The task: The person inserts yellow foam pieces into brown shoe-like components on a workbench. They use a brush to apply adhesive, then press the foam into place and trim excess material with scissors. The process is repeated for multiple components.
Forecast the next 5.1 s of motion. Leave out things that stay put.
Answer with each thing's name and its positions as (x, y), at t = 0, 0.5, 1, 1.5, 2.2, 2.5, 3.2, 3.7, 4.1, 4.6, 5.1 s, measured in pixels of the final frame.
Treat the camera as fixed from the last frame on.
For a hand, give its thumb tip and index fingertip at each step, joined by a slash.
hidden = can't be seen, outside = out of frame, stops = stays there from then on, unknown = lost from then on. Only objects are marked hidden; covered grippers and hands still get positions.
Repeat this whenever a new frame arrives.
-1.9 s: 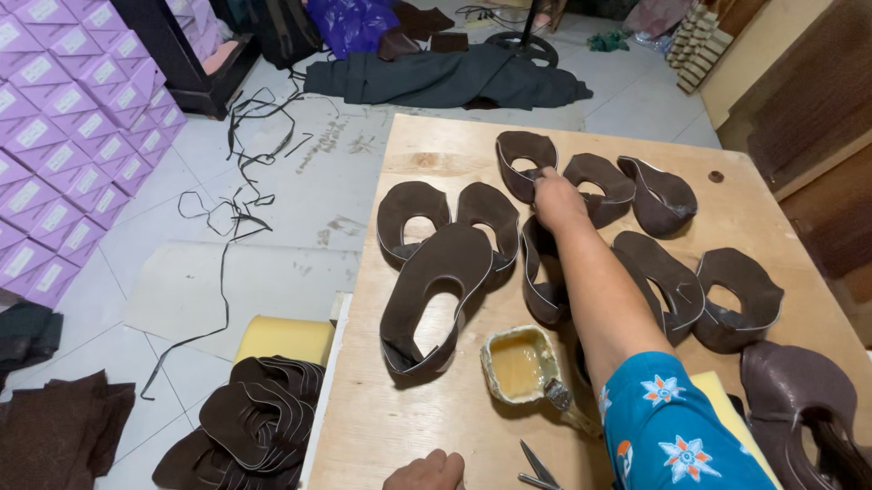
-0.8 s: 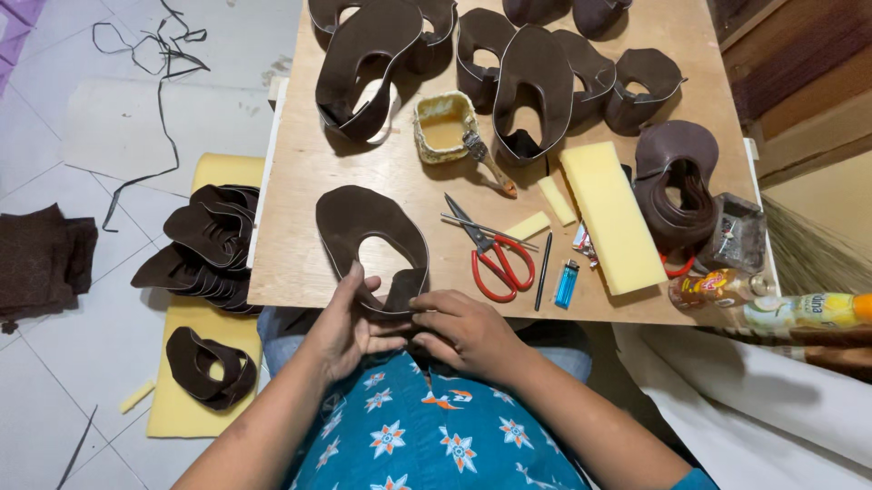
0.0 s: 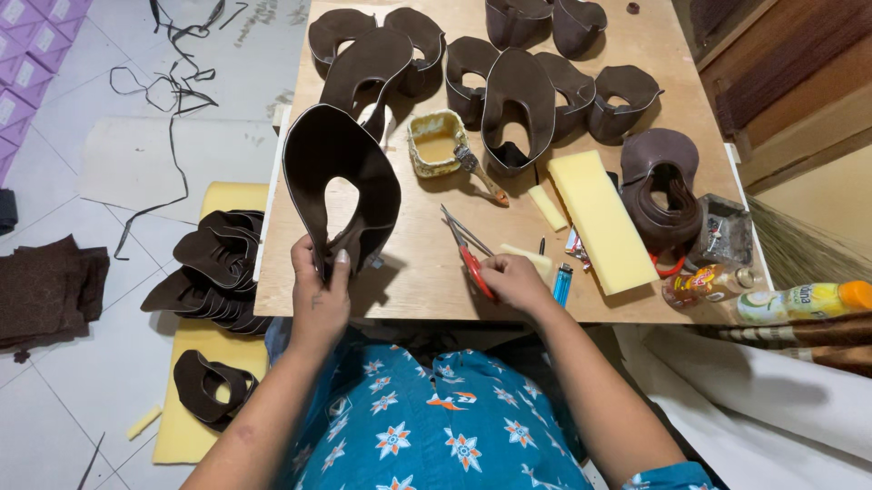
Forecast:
brown leather shoe upper: (341, 188) (361, 196) (419, 238) (432, 227) (420, 223) (340, 192) (367, 297) (360, 288) (374, 294) (361, 282) (361, 282)
red-handled scissors: (469, 259) (488, 284) (469, 335) (466, 319) (453, 309) (460, 305) (471, 300) (488, 288) stops
small yellow foam strip: (548, 207) (548, 207) (548, 207) (548, 207) (548, 207) (548, 207) (548, 207) (553, 228) (541, 236) (458, 286) (466, 302)
small yellow foam strip: (529, 260) (529, 260) (529, 260) (529, 260) (529, 260) (529, 260) (529, 260) (529, 260) (529, 260) (546, 279) (490, 290)
left hand: (344, 255)/(324, 236) (363, 245)/(350, 225) (389, 275)/(359, 243) (411, 269)/(377, 227) (399, 259)/(370, 229) (370, 257)/(341, 242) (432, 303)/(436, 308) (420, 268)/(387, 256) (422, 269)/(404, 264) (453, 275)/(461, 276) (458, 287)/(461, 286)
right hand: (480, 274)/(479, 282) (492, 322)/(488, 302) (457, 348)/(451, 341) (457, 333)/(458, 333) (452, 331)/(457, 335) (468, 325)/(481, 310) (478, 308)/(486, 294) (553, 238)/(564, 226) (537, 254)/(546, 244) (544, 288)/(563, 270) (509, 308)/(493, 287)

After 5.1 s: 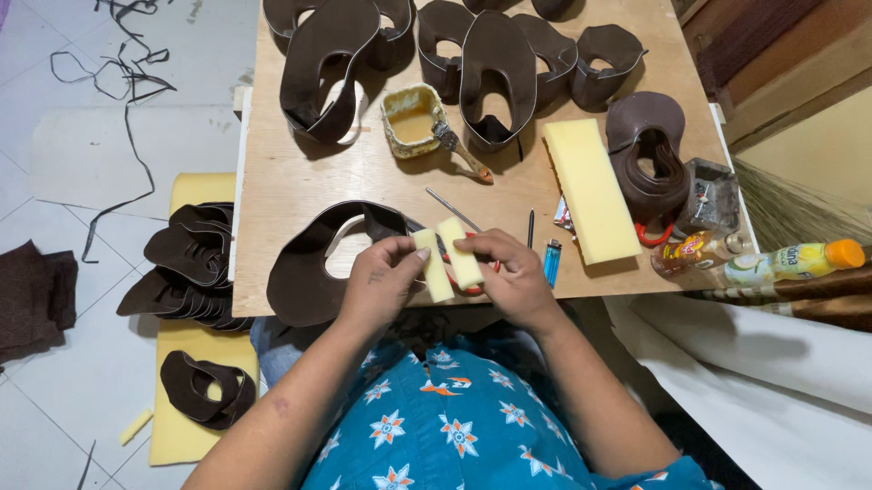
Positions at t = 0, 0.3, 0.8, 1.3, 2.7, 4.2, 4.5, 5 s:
brown leather shoe upper: (327, 259) (327, 259) (327, 259) (327, 259) (327, 259) (311, 269) (316, 276) (326, 280)
small yellow foam strip: (433, 265) (417, 264) (428, 267) (430, 261) (426, 264) (364, 223) (371, 227) (382, 240)
small yellow foam strip: (459, 252) (439, 268) (435, 266) (442, 260) (431, 263) (367, 223) (374, 227) (385, 239)
left hand: (425, 252)/(429, 251) (416, 251)/(419, 250) (418, 257)/(429, 249) (424, 255)/(425, 231) (418, 248)/(422, 241) (369, 223)/(360, 222) (374, 239)/(370, 239) (385, 247)/(378, 248)
right hand: (480, 268)/(462, 248) (452, 273)/(448, 259) (445, 271)/(443, 260) (453, 264)/(444, 250) (447, 268)/(437, 266) (375, 223)/(375, 212) (379, 226)/(383, 216) (367, 226)/(382, 222)

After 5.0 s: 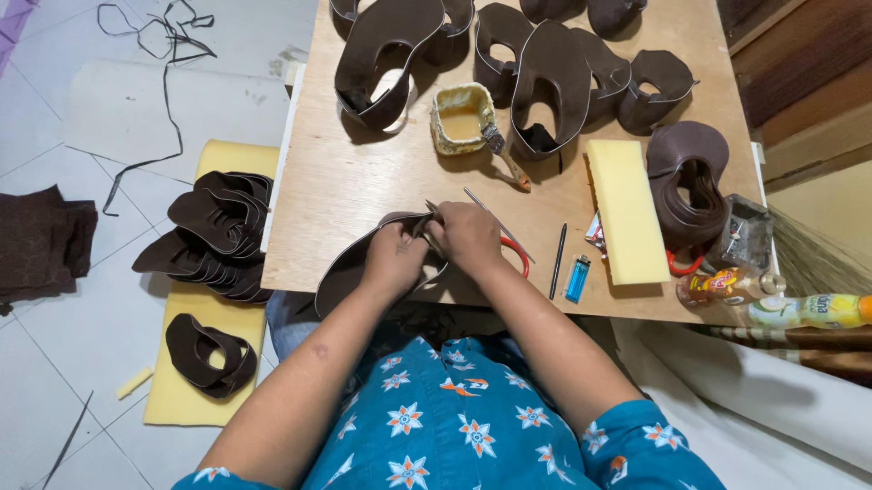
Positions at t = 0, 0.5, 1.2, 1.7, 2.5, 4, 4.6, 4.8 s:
brown leather shoe upper: (368, 264) (362, 266) (378, 277) (384, 274) (386, 276) (372, 279) (380, 281) (387, 281)
small yellow foam strip: (432, 231) (434, 251) (432, 241) (439, 246) (438, 247) hidden hidden (423, 241)
small yellow foam strip: (436, 231) (438, 251) (436, 241) (443, 247) (442, 248) hidden hidden (426, 241)
left hand: (426, 239)/(418, 239) (417, 245)/(411, 244) (427, 240)/(429, 258) (437, 255)/(437, 270) (437, 260)/(432, 275) (422, 238)/(418, 258) (427, 257)/(427, 261) (419, 248)/(415, 257)
right hand: (417, 216)/(432, 214) (420, 225)/(443, 209) (429, 252)/(444, 249) (431, 224)/(438, 237) (432, 230)/(436, 238) (424, 254)/(427, 235) (425, 237)/(433, 235) (418, 243)/(425, 229)

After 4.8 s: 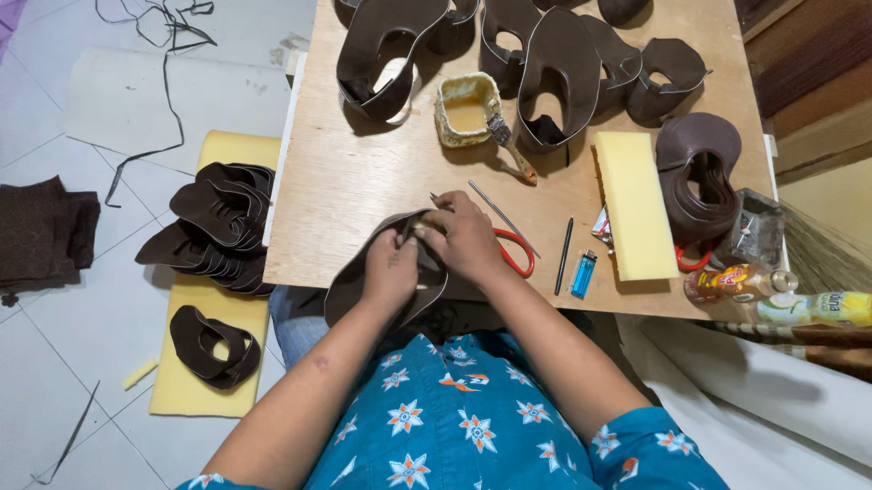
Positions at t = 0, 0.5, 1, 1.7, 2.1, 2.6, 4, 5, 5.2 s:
brown leather shoe upper: (381, 271) (459, 269) (441, 287) (438, 291) (434, 291) (436, 293) (443, 296) stops
small yellow foam strip: (421, 227) (449, 208) hidden hidden hidden hidden hidden hidden hidden
small yellow foam strip: (424, 227) (453, 208) hidden hidden hidden hidden hidden hidden hidden
left hand: (416, 235)/(412, 245) (436, 215)/(423, 211) (423, 234)/(417, 221) (422, 239)/(419, 230) (422, 246)/(414, 224) (415, 241)/(412, 230) (434, 263)/(416, 237) (420, 251)/(425, 241) (423, 255)/(430, 244)
right hand: (415, 229)/(422, 213) (456, 195)/(447, 176) (445, 250)/(434, 233) (444, 256)/(434, 242) (439, 251)/(424, 239) (436, 253)/(419, 237) (419, 236)/(430, 226) (442, 263)/(444, 250) (440, 264)/(438, 248)

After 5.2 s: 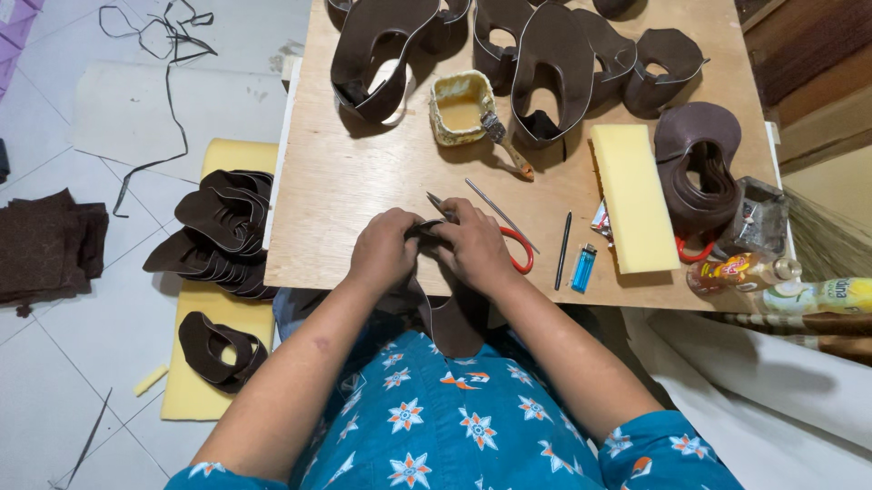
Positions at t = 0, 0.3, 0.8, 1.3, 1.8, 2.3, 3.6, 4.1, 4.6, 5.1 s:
left hand: (415, 241)/(422, 228) (419, 242)/(421, 229) (411, 237)/(422, 229) (412, 232)/(421, 226) (413, 231)/(418, 222) (414, 232)/(419, 227) (432, 251)/(435, 231) (430, 244)/(441, 235) (424, 237)/(438, 229) (425, 243)/(429, 235)
right hand: (433, 249)/(430, 232) (425, 249)/(421, 230) (433, 247)/(439, 235) (436, 236)/(443, 228) (440, 234)/(442, 222) (448, 231)/(439, 216) (449, 230)/(440, 214) (447, 234)/(443, 214) (442, 227)/(446, 216) (443, 227)/(442, 209)

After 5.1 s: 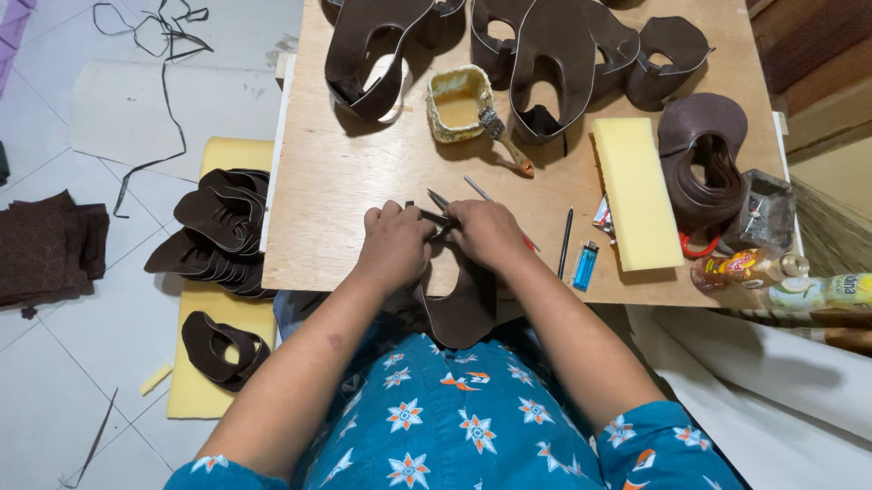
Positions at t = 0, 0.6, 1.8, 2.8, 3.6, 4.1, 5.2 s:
brown leather shoe upper: (452, 282) (454, 286) (434, 268) (424, 280) (416, 274) (420, 275) (433, 283)
left hand: (427, 246)/(432, 239) (428, 245)/(429, 238) (402, 218)/(409, 208) (407, 239)/(420, 227) (423, 224)/(418, 199) (430, 226)/(421, 216) (440, 245)/(424, 227)
right hand: (446, 231)/(444, 213) (433, 233)/(439, 217) (453, 224)/(454, 194) (432, 231)/(428, 224) (419, 219)/(431, 217) (426, 226)/(436, 209) (436, 245)/(439, 230)

